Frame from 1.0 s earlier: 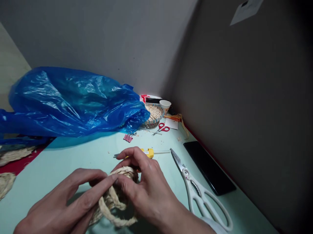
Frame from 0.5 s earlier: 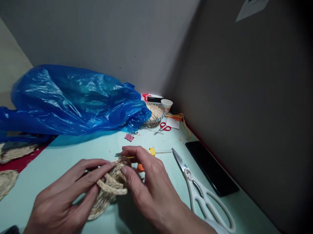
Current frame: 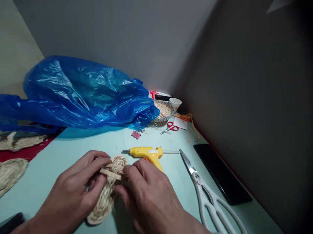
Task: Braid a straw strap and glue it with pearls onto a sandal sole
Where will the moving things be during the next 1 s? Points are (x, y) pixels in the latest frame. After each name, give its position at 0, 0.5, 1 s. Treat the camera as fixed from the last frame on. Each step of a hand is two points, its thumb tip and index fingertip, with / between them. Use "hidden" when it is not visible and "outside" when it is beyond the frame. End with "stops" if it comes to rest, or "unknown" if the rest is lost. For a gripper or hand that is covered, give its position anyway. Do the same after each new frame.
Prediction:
small woven straw sandal with braided straps: (108, 189) (114, 200) (116, 207)
left hand: (103, 169)/(112, 166) (104, 196)/(104, 189) (107, 204)/(107, 199)
right hand: (125, 180)/(123, 181) (135, 184)/(127, 186) (130, 195)/(128, 193)

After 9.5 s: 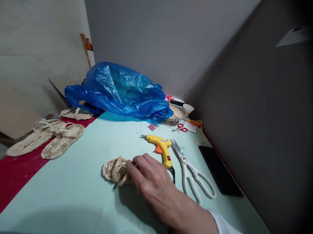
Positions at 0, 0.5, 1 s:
right hand: (135, 171)/(130, 172) (135, 164)/(129, 167) (135, 163)/(130, 166)

